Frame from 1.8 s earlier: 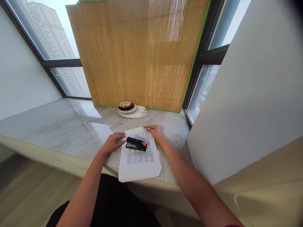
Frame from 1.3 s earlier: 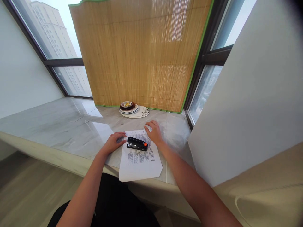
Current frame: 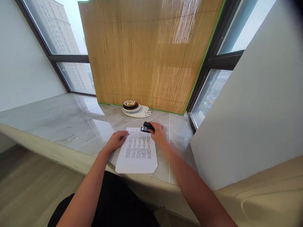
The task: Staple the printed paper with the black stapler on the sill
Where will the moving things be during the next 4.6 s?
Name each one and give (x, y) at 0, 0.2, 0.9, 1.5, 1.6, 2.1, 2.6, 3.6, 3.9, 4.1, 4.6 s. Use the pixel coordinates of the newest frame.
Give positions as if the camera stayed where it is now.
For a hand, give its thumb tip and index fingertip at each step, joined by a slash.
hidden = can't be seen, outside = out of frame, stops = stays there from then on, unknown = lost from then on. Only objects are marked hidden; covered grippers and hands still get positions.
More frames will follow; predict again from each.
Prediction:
black stapler: (149, 128) (162, 129) (156, 129) (141, 137) (142, 136) (143, 137) (142, 137) (137, 133) (135, 137) (134, 137) (133, 139)
left hand: (127, 137)/(130, 135) (127, 138)/(130, 136) (127, 138)/(130, 136) (128, 138)/(131, 135) (128, 138)/(131, 135) (128, 138)/(130, 135) (127, 138)/(129, 135) (121, 131)/(123, 129) (122, 135)/(126, 133) stops
right hand: (151, 131)/(147, 125) (164, 131)/(160, 124) (157, 129)/(154, 123) (140, 136)/(136, 130) (146, 130)/(142, 127) (154, 132)/(152, 131) (152, 133)/(150, 134) (142, 135)/(138, 133) (137, 139)/(133, 140) (137, 140)/(133, 140) (135, 142)/(131, 143)

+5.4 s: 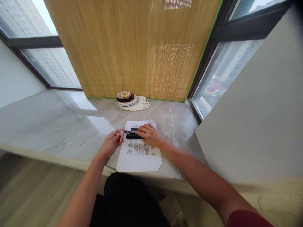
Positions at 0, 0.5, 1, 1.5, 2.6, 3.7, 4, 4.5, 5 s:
black stapler: (134, 134) (134, 133) (136, 128) (139, 135) (141, 135) (140, 135) (142, 134) stops
small strip of staples: hidden hidden hidden hidden (154, 119) (161, 121) stops
left hand: (122, 133)/(124, 130) (124, 133)/(126, 131) (125, 132)/(126, 131) (122, 126)/(121, 122) (124, 121)/(128, 120) (121, 129)/(125, 128) (125, 130)/(127, 130) (129, 133)/(131, 130) (131, 135)/(131, 133)
right hand: (142, 134)/(135, 134) (142, 133)/(135, 133) (142, 131)/(139, 127) (139, 136)/(138, 131) (153, 120)/(151, 120) (141, 138)/(137, 129) stops

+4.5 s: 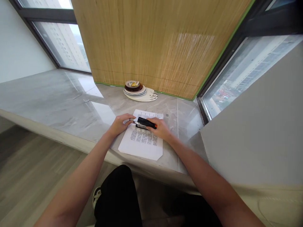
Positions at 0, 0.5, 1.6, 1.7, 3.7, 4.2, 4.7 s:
black stapler: (147, 124) (147, 124) (143, 126) (144, 124) (145, 126) (144, 126) (143, 138)
printed white paper: (143, 134) (143, 134) (143, 134) (143, 134) (143, 134) (143, 134) (144, 147)
right hand: (147, 127)/(144, 120) (147, 127)/(145, 120) (144, 128)/(141, 122) (145, 127)/(142, 121) (147, 129)/(145, 122) (144, 130)/(144, 121) (145, 142)/(146, 135)

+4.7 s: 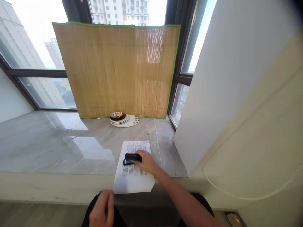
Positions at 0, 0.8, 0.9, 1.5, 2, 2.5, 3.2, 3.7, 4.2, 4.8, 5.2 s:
black stapler: (133, 158) (160, 146) (160, 146) (161, 146) (161, 146) (161, 146) (161, 146) (156, 146) (154, 142) (153, 138) (153, 138)
printed white paper: (134, 166) (137, 162) (137, 162) (137, 160) (137, 160) (137, 160) (137, 163) (136, 169) (136, 166) (135, 160) (137, 162)
left hand: (112, 187)/(117, 187) (135, 156)/(137, 153) (135, 156)/(137, 153) (134, 156)/(135, 155) (133, 156)/(135, 155) (133, 156)/(135, 155) (132, 158)/(139, 155) (137, 165)/(142, 156) (143, 156)/(148, 147) (144, 150)/(150, 144) (145, 151)/(151, 143)
right hand: (135, 161)/(134, 155) (161, 147)/(161, 141) (161, 147)/(162, 140) (160, 224)/(156, 222) outside outside (160, 183)/(155, 182) (156, 146)/(152, 141) (154, 143)/(150, 138) (154, 139)/(151, 135) (155, 140)/(150, 136)

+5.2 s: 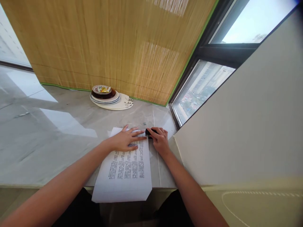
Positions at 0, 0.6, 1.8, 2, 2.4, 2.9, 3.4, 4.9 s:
black stapler: (152, 132) (152, 133) (161, 131) (139, 145) (137, 151) (112, 148) (112, 148) (128, 146)
printed white paper: (125, 163) (124, 163) (123, 162) (122, 163) (129, 158) (121, 155) stops
left hand: (138, 148)/(147, 139) (137, 148)/(147, 140) (130, 135)/(135, 131) (104, 129)/(107, 125) (79, 134)/(83, 126) (79, 134)/(83, 127) (73, 131)/(78, 126) (111, 152)/(109, 137)
right hand: (152, 134)/(146, 128) (152, 135)/(146, 128) (158, 132)/(160, 128) (139, 145)/(141, 139) (141, 137)/(141, 137) (120, 126)/(123, 118) (115, 127)/(117, 119) (137, 146)/(137, 142)

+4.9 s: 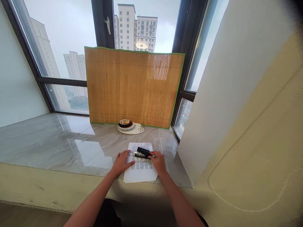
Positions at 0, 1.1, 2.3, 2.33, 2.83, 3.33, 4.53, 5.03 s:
black stapler: (144, 153) (131, 156) (143, 156) stops
left hand: (133, 161)/(131, 151) (126, 156)/(126, 151) (127, 156)/(131, 151) (127, 156)/(131, 151) (124, 150)/(128, 151) (126, 151)/(128, 155) stops
right hand: (150, 156)/(150, 153) (134, 161)/(129, 159) (128, 157)/(124, 159) (128, 157)/(124, 159) (139, 146)/(139, 145) (158, 144)/(157, 144) unknown

